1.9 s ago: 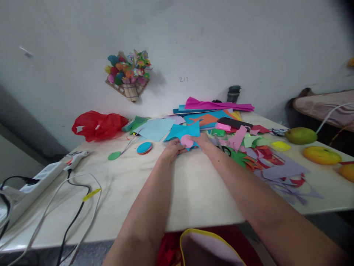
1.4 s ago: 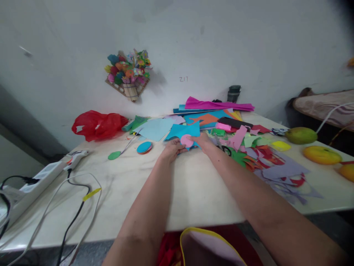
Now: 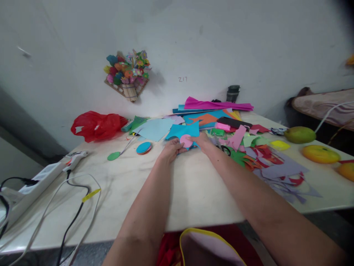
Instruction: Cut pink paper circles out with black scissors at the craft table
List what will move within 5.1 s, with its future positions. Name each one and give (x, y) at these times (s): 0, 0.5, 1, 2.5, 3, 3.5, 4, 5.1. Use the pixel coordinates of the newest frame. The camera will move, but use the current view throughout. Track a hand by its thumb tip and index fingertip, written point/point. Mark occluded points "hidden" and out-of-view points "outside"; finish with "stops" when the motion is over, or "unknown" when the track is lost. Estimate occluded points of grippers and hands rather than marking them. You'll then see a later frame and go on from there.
pink paper circle: (186, 141) (186, 141) (186, 141) (187, 141) (186, 141) (184, 142) (182, 141) (180, 137)
left hand: (187, 143)/(181, 143) (187, 143)/(181, 143) (187, 143)/(182, 143) (187, 144)/(181, 143) (187, 143)/(181, 143) (187, 140)/(180, 143) (186, 139)/(183, 139) (181, 133)/(180, 136)

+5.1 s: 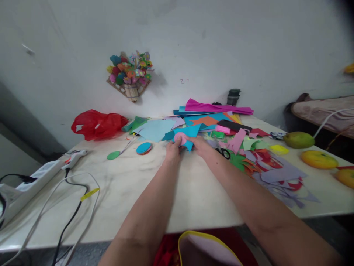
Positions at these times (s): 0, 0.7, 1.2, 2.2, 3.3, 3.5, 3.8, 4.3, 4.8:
pink paper circle: (180, 139) (174, 138) (171, 138) (169, 138) (169, 138) (171, 138) stops
blue paper sheet: (185, 134) (182, 132) (179, 132) (178, 130) (178, 131) (180, 131) stops
black scissors: (223, 153) (223, 153) (219, 151) (215, 135) (201, 142) (197, 143) (194, 143) stops
left hand: (182, 135)/(181, 138) (173, 135)/(172, 138) (171, 135)/(169, 138) (169, 135)/(167, 138) (170, 135)/(168, 136) (171, 136)/(170, 136) stops
right hand: (184, 135)/(186, 136) (214, 150)/(218, 147) (218, 151)/(218, 149) (217, 138)/(214, 135) (196, 144)/(202, 148) (193, 147)/(199, 149) (189, 147)/(195, 148) stops

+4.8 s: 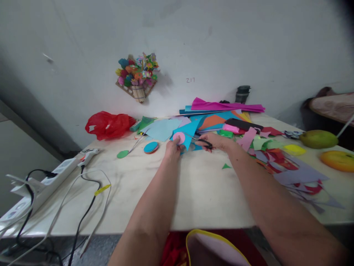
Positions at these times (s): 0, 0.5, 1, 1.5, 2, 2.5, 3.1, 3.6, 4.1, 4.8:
pink paper circle: (179, 138) (179, 138) (179, 139) (178, 139) (184, 139) (184, 140) (186, 141) (188, 142) (187, 141) (185, 138)
blue paper sheet: (189, 132) (189, 132) (188, 132) (188, 132) (190, 134) (191, 134) (196, 136) stops
black scissors: (200, 142) (199, 141) (197, 141) (197, 140) (199, 140) (199, 140) (199, 140) (200, 140) (203, 134) (195, 132)
left hand: (180, 136)/(178, 136) (180, 136)/(178, 136) (180, 136)/(177, 138) (180, 136)/(178, 137) (186, 137)/(183, 139) (187, 138)/(185, 139) (189, 139)/(187, 141) (191, 141)/(188, 143) unknown
right hand: (196, 146)/(202, 147) (195, 146)/(202, 146) (192, 146)/(197, 141) (194, 147)/(190, 135) (195, 146)/(201, 147) (197, 145)/(197, 145) (199, 146)/(196, 145) (199, 146)/(198, 145) (201, 136)/(199, 140) (189, 138)/(192, 133)

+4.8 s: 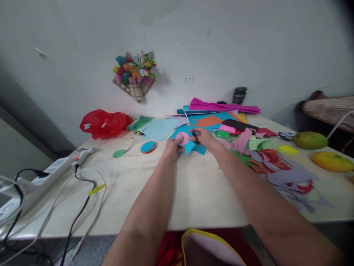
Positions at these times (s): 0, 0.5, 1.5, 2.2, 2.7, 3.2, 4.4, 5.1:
black scissors: (192, 132) (191, 129) (192, 137) (191, 139) stops
right hand: (186, 138)/(190, 133) (186, 136)/(188, 131) (188, 140)/(192, 142) (188, 142)/(194, 145) (189, 142)/(194, 145) (187, 143)/(194, 144) (185, 143)/(192, 144) (185, 144)/(190, 144)

